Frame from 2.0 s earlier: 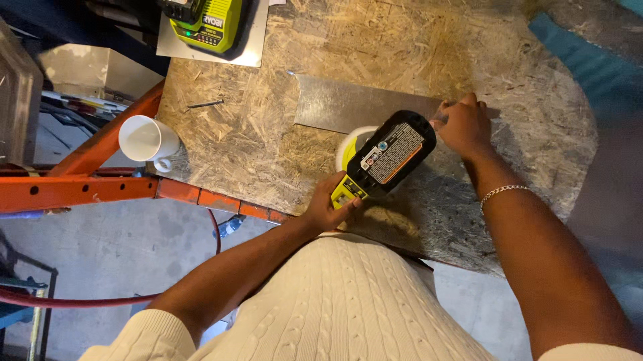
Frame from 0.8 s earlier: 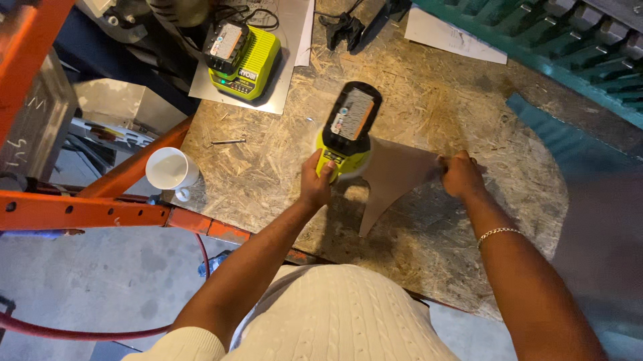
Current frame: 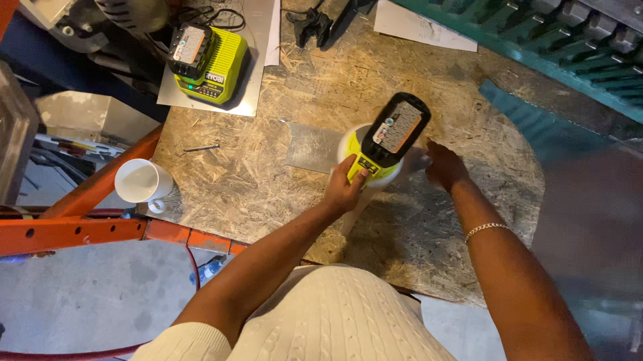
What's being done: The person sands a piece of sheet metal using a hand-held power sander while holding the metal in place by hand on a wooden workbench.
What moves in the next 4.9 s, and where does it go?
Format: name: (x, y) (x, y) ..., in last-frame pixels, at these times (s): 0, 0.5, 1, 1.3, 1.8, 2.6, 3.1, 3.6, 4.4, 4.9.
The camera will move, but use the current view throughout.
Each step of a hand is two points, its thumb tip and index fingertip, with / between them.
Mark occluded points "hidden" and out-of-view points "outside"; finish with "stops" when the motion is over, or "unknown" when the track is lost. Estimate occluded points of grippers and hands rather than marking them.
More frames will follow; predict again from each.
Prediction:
lime-green and black cordless sander: (382, 143) (340, 131) (296, 130) (318, 133) (364, 142) (372, 162) (378, 162) (329, 144) (296, 135) (314, 129)
left hand: (370, 169)/(363, 172) (333, 161)/(329, 160) (294, 158)/(295, 163) (316, 163)/(315, 168) (351, 170)/(347, 174) (355, 193)/(353, 189) (358, 194)/(353, 193) (319, 174)/(318, 177) (282, 163)/(286, 166) (305, 155)/(308, 159)
right hand: (430, 168)/(428, 142) (426, 168)/(422, 151) (423, 170)/(418, 155) (424, 171)/(420, 154) (428, 169)/(422, 153) (417, 173)/(418, 158) (402, 165)/(417, 164) (404, 158)/(418, 167) (402, 166)/(415, 160) (406, 164)/(416, 162)

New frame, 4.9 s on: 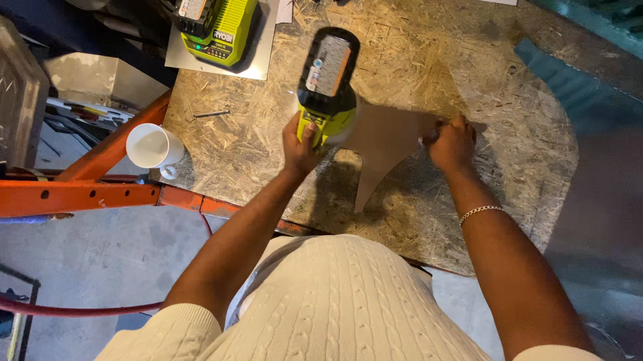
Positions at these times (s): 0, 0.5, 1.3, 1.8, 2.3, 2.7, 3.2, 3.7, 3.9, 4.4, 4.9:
lime-green and black cordless sander: (325, 91) (380, 109) (328, 103) (314, 99) (375, 112) (408, 122) (397, 112) (394, 116) (399, 120) (453, 109) (478, 104)
left hand: (316, 119)/(319, 124) (370, 144)/(365, 139) (319, 135)/(322, 136) (307, 129)/(311, 132) (366, 144)/(363, 142) (392, 150)/(385, 152) (386, 144)/(380, 146) (331, 135)/(330, 125) stops
right hand: (424, 133)/(436, 131) (440, 140)/(437, 125) (438, 143)/(431, 129) (437, 141)/(433, 125) (441, 143)/(437, 123) (452, 137)/(446, 125) (435, 131)/(430, 123) (392, 152)/(400, 151) (396, 154)/(400, 162) (447, 139)/(449, 146) (475, 132)/(469, 145)

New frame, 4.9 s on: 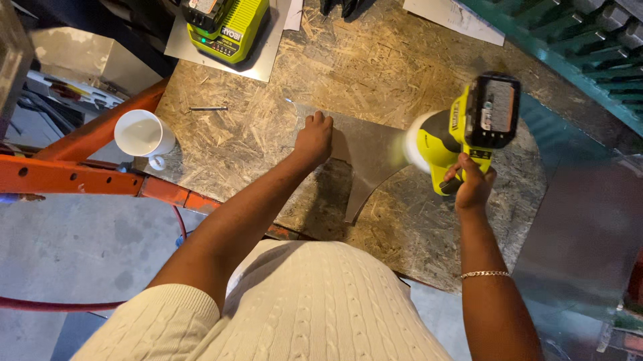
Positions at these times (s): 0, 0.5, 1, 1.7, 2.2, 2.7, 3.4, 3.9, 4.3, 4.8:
lime-green and black cordless sander: (467, 130) (402, 135) (385, 169) (386, 166) (441, 129) (466, 128) (382, 124) (404, 122) (446, 127) (477, 129)
left hand: (326, 147)/(325, 129) (328, 150)/(326, 122) (328, 146)/(327, 125) (327, 146)/(326, 125) (328, 147)/(325, 125) (328, 149)/(325, 125) (326, 147)/(325, 123) (318, 137)/(324, 125) stops
right hand: (462, 155)/(456, 167) (404, 170)/(402, 176) (401, 209)/(400, 210) (400, 203)/(405, 203) (441, 158)/(439, 167) (467, 154)/(462, 166) (387, 154)/(392, 162) (406, 154)/(407, 157) (445, 157)/(440, 169) (479, 153)/(468, 168)

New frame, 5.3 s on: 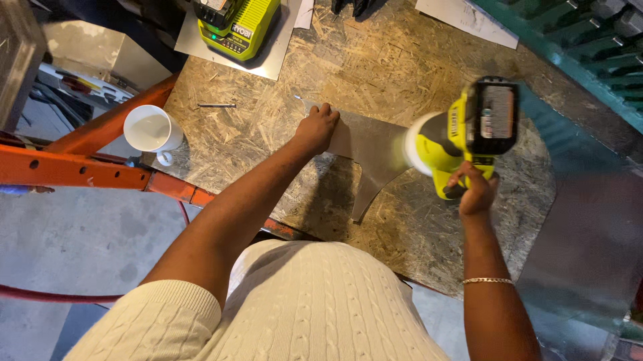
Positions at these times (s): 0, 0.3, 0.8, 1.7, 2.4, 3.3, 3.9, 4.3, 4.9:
lime-green and black cordless sander: (467, 134) (429, 130) (384, 119) (388, 121) (377, 116) (360, 114) (331, 106) (359, 111) (393, 112)
left hand: (325, 131)/(332, 122) (325, 132)/(332, 123) (321, 135)/(334, 112) (322, 136)/(348, 101) (385, 150)/(364, 144) (358, 151)/(347, 150) (334, 144)/(323, 144) (356, 150)/(348, 149) (387, 148)/(380, 143)
right hand: (466, 161)/(457, 178) (427, 162)/(427, 170) (387, 151)/(390, 160) (388, 151)/(392, 164) (365, 151)/(368, 155) (414, 163)/(427, 142) (410, 167)/(428, 141) (420, 162)/(427, 140) (436, 166)/(433, 144)

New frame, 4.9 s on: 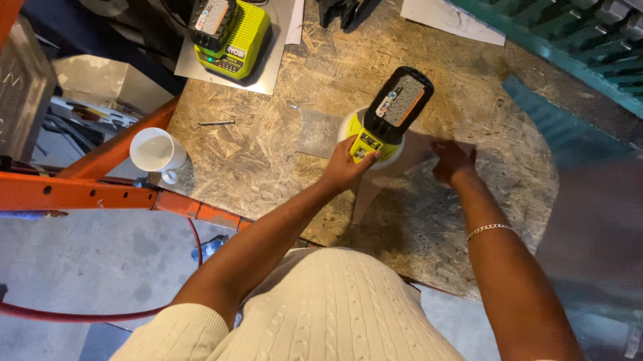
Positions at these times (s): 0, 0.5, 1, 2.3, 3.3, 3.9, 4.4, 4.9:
lime-green and black cordless sander: (384, 118) (396, 125) (408, 146) (322, 108) (400, 137) (385, 165) (378, 182) (369, 137)
left hand: (380, 153)/(374, 148) (388, 162)/(380, 159) (392, 184)/(386, 177) (318, 143)/(312, 143) (390, 174)/(382, 168) (366, 198)/(361, 195) (359, 217)/(353, 211) (352, 168)/(349, 170)

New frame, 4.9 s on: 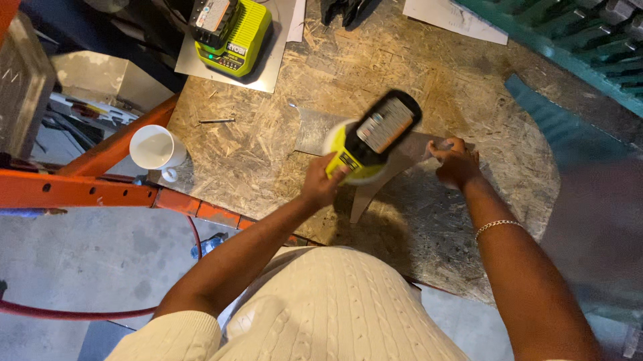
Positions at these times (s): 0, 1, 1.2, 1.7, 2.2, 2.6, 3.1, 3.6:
lime-green and black cordless sander: (370, 138) (220, 124) (217, 130) stops
three-pronged sheet metal cutout: (394, 163) (394, 163) (394, 163) (394, 163) (380, 144) (386, 142) (379, 138) (477, 95)
left hand: (353, 169)/(350, 171) (203, 160)/(218, 163) (200, 162)/(215, 166) (210, 167)/(219, 170) (170, 182)/(175, 175) (169, 184)/(172, 178) (242, 206)/(245, 206) (287, 175)/(288, 170)
right hand: (441, 167)/(430, 147) (436, 161)/(429, 145) (424, 152)/(423, 141) (298, 116)/(295, 107) (287, 107)/(289, 103) (292, 107)/(296, 105) (324, 77)/(324, 79) (601, 33)/(594, 39)

